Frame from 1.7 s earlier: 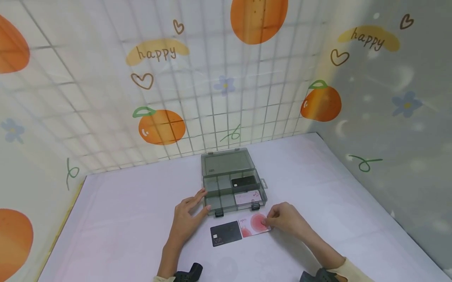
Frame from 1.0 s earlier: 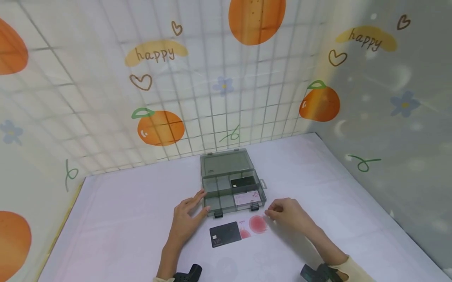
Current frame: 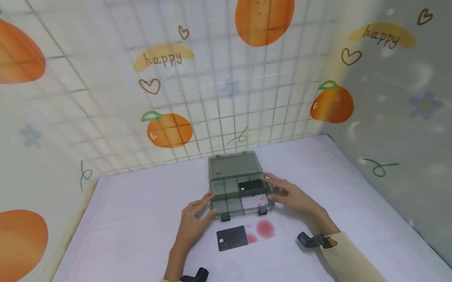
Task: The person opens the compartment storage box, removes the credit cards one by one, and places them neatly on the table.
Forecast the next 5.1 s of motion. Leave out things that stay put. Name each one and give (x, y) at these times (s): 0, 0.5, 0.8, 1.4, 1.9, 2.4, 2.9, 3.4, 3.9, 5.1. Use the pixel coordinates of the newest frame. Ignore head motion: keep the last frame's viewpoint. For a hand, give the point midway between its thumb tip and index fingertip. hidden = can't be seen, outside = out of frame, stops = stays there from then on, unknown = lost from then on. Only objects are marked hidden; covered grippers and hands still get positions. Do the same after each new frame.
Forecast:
left hand: (213, 203) (238, 208) (247, 207) (243, 194) (242, 190) (241, 187) (240, 189) stops

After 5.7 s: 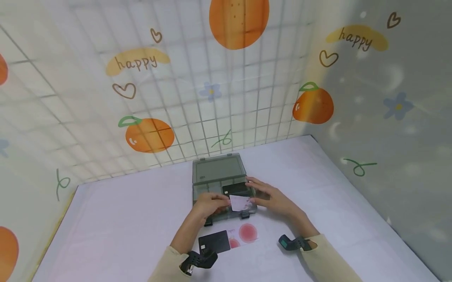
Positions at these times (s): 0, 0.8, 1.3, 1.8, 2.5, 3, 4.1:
pale pink floral card: (242, 203) (240, 200) (229, 200) (222, 206) (215, 229) (213, 245) (216, 268)
left hand: (228, 201) (229, 199) (216, 199) (207, 206) (200, 229) (198, 245) (203, 267)

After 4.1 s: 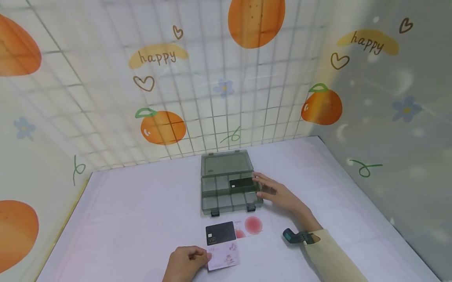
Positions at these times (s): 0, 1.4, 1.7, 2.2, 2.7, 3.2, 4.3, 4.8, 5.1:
left hand: (209, 254) (209, 254) (209, 255) (208, 250) (206, 224) (205, 206) (213, 184) (214, 180) (218, 177)

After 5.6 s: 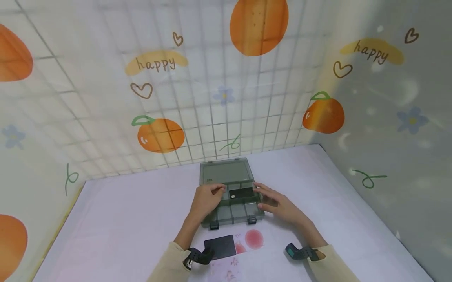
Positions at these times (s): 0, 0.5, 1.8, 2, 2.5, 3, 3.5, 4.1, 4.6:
left hand: (224, 187) (232, 191) (229, 188) (229, 187) (229, 185) stops

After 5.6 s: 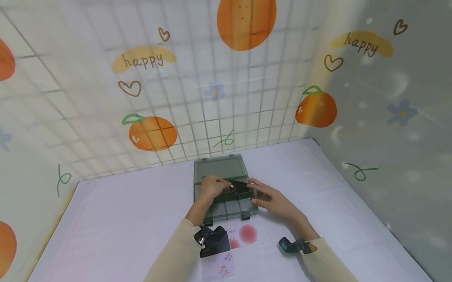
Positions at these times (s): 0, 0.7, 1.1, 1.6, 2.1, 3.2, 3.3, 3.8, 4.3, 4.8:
black credit card: (239, 186) (232, 184) (229, 182) (230, 186) (232, 196) (240, 229) (242, 232) (247, 247) (251, 257) (251, 258)
left hand: (228, 185) (220, 181) (216, 181) (215, 186) (217, 197) (223, 231) (224, 233) (231, 247) (236, 257) (234, 259)

